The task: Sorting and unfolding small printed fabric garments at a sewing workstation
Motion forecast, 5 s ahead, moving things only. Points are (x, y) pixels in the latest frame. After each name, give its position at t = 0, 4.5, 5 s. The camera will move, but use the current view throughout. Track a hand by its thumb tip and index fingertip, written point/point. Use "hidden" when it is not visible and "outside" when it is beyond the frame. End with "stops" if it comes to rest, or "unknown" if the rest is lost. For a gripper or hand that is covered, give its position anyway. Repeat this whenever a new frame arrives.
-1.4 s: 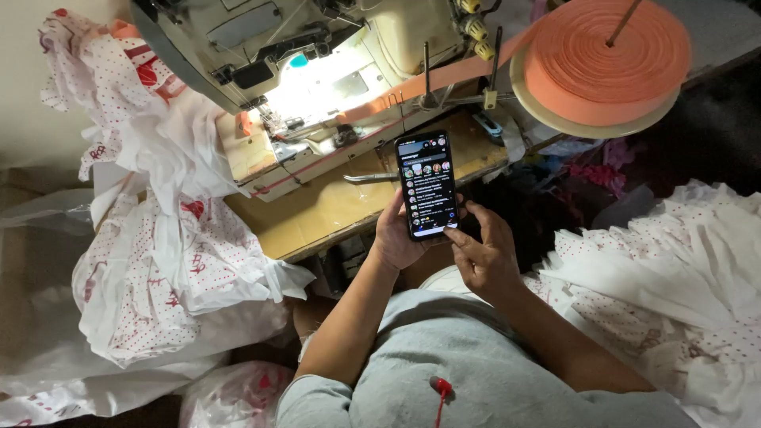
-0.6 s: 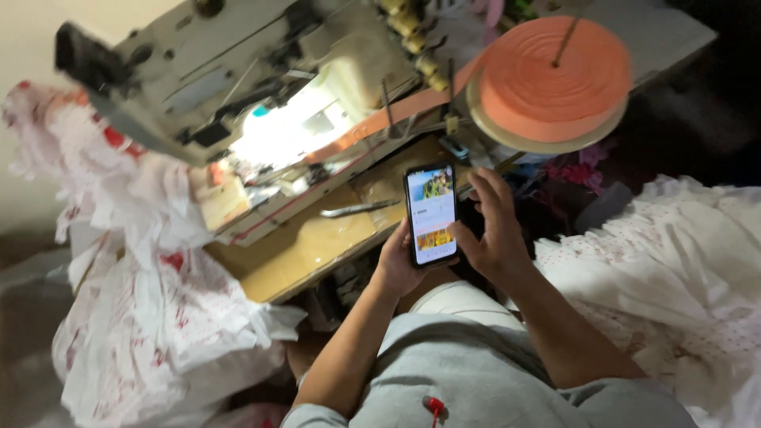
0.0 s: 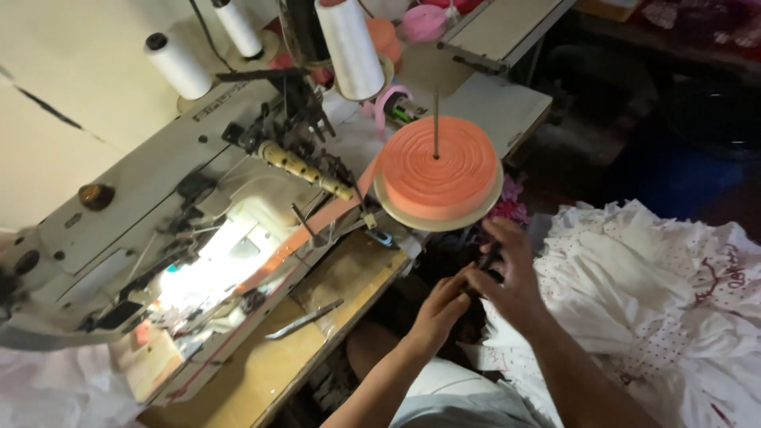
left hand: (465, 297)/(469, 267) outside outside
right hand: (473, 269)/(486, 225) (201, 337)/(177, 316) outside/(131, 415)

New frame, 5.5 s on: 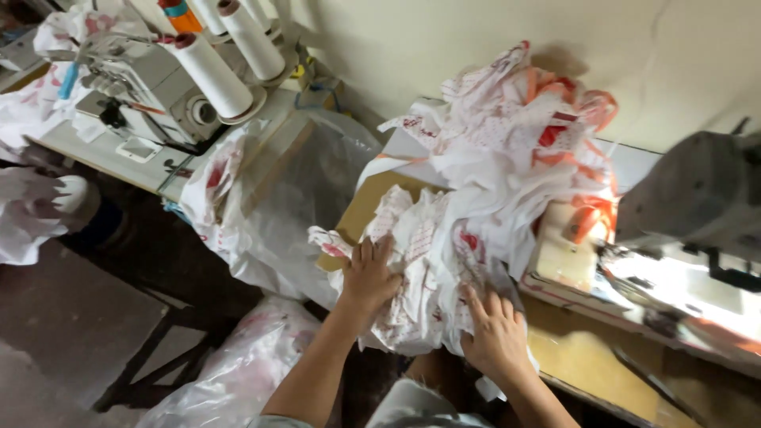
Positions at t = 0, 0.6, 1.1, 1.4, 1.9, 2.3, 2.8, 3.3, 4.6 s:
bundle of orange-trimmed printed garments: (517, 143) (517, 143) (517, 143) (517, 143) (513, 132) (494, 134) (334, 131) (296, 193) (327, 233)
stack of white red-dotted fabric pieces: (422, 273) (436, 270) (430, 277) (442, 279) (464, 304) (464, 304) (464, 304) (464, 304) (418, 254)
left hand: (401, 267)/(389, 229) (418, 292)/(412, 251) (397, 260)/(400, 247) (425, 251)/(427, 241) (457, 157)/(455, 158) (465, 142)/(470, 146) (330, 170)/(330, 177) (262, 200)/(268, 200) (416, 238)/(422, 221)
right hand: (467, 333)/(470, 282) (450, 317)/(452, 286) (445, 333)/(451, 294) (445, 328)/(451, 285) (503, 94)/(533, 67) (480, 116)/(509, 85) (345, 148)/(345, 111) (345, 223)/(340, 200) (465, 253)/(474, 225)

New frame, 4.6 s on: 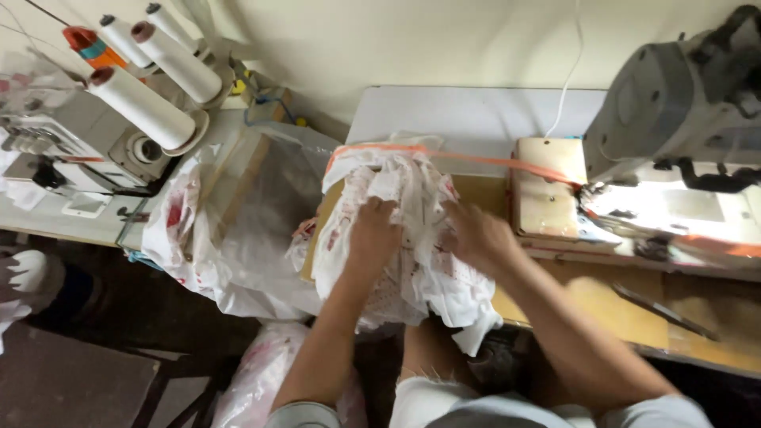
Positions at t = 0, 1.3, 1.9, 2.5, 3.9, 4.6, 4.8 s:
stack of white red-dotted fabric pieces: (402, 244) (405, 264) stops
small white garment with red print: hidden (417, 235) (456, 318) (467, 294) (532, 261) (577, 265) (570, 267)
left hand: (396, 228)/(398, 210) (367, 198)/(372, 188) (423, 288)/(444, 274) (426, 216)/(428, 219) (491, 270)/(497, 263) (587, 294)/(593, 279) (539, 328)/(551, 330)
right hand: (447, 231)/(450, 201) (480, 286)/(486, 272) (495, 356)/(494, 352) (518, 350)/(515, 342) (599, 311)/(594, 319) (585, 273)/(585, 273) (585, 312)/(580, 297)

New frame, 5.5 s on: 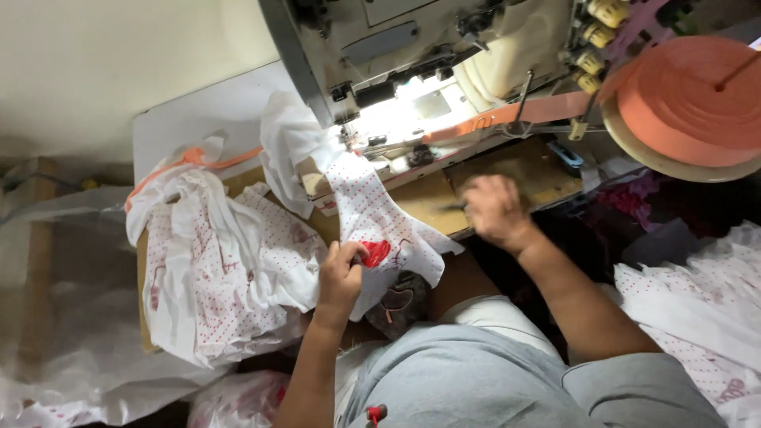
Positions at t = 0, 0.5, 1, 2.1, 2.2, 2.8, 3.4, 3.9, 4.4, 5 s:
metal tweezers: (459, 207) (505, 188) (555, 166) stops
small white garment with red print: (369, 220) (366, 220) (367, 230) (326, 169) (310, 163) (295, 119) (350, 250) (307, 256) (294, 241) (331, 221)
left hand: (355, 271)/(370, 257) (364, 283)/(389, 261) (353, 276)/(366, 278) (326, 161)/(326, 161) (348, 180)/(340, 179) (309, 129)/(309, 107) (353, 224)/(352, 201) (363, 275)/(365, 259) (301, 253)/(306, 250) (354, 191)/(348, 173)
right hand: (472, 206)/(473, 202) (534, 171)/(534, 167) (452, 220)/(457, 211) (381, 200)/(378, 201) (384, 205)/(377, 192) (366, 179)/(353, 165) (371, 262)/(363, 254) (356, 229)/(332, 217) (338, 261)/(339, 242) (401, 224)/(399, 229)

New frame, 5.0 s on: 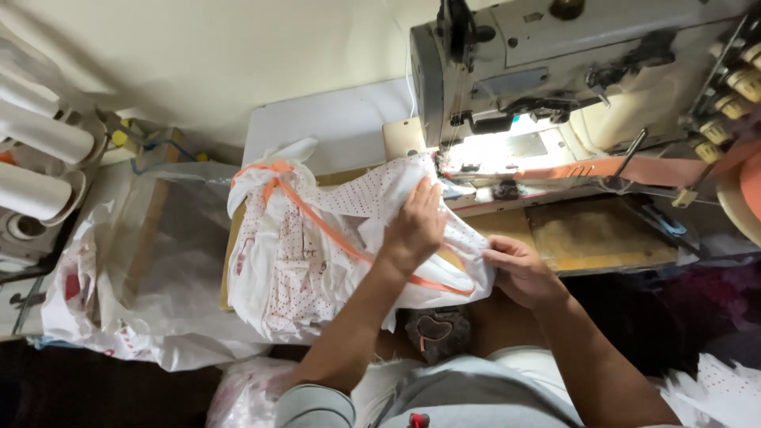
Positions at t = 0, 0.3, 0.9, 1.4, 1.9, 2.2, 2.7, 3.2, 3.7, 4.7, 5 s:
small white garment with red print: (422, 232) (445, 224) (438, 224) (451, 205) (437, 216) (427, 211) (385, 157) (368, 167) stops
small white garment with red print: hidden hidden hidden hidden hidden hidden hidden hidden (325, 243) (338, 255) (332, 305)
left hand: (442, 210)/(439, 192) (438, 194)/(438, 187) (424, 186)/(420, 160) (422, 271)/(428, 265) (380, 270)/(400, 262) (372, 229)/(388, 233) (369, 151)/(376, 148) (288, 210)/(287, 207) (267, 231)/(270, 227) (313, 239)/(307, 237) (306, 275)/(304, 277)
right hand: (482, 251)/(479, 255) (491, 236)/(491, 239) (467, 263)/(467, 270) (449, 240)/(446, 229) (470, 238)/(472, 217) (470, 232)/(460, 213) (464, 216)/(456, 201) (378, 258)/(370, 242) (365, 247)/(358, 242) (383, 250)/(380, 227) (363, 264)/(343, 262)

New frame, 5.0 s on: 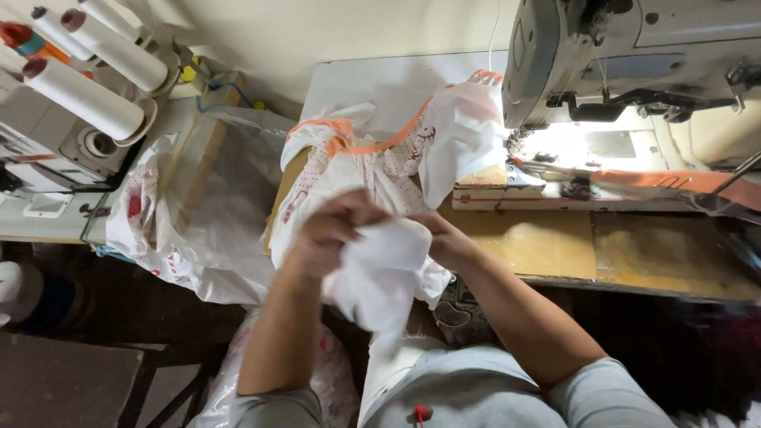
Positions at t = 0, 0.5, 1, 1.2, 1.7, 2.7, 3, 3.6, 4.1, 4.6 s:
small white garment with red print: (380, 267) (388, 225) (412, 208) (387, 224) (481, 225) (485, 230) (479, 204) (503, 198) (499, 207) (504, 226)
left hand: (364, 232)/(362, 234) (419, 255)/(423, 229) (408, 179)/(452, 154) (371, 175)/(425, 133) (478, 156)/(488, 154) (509, 184)/(509, 161) (430, 209)/(441, 204) (493, 201)/(492, 187) (496, 281)/(512, 266) (457, 261)/(485, 254)
right hand: (415, 234)/(394, 228) (454, 207)/(460, 172) (402, 231)/(414, 224) (425, 242)/(411, 229) (507, 231)/(506, 242) (533, 250)/(530, 255) (524, 235)/(519, 242) (513, 201)/(512, 207) (511, 210)/(515, 211) (648, 236)/(641, 231)

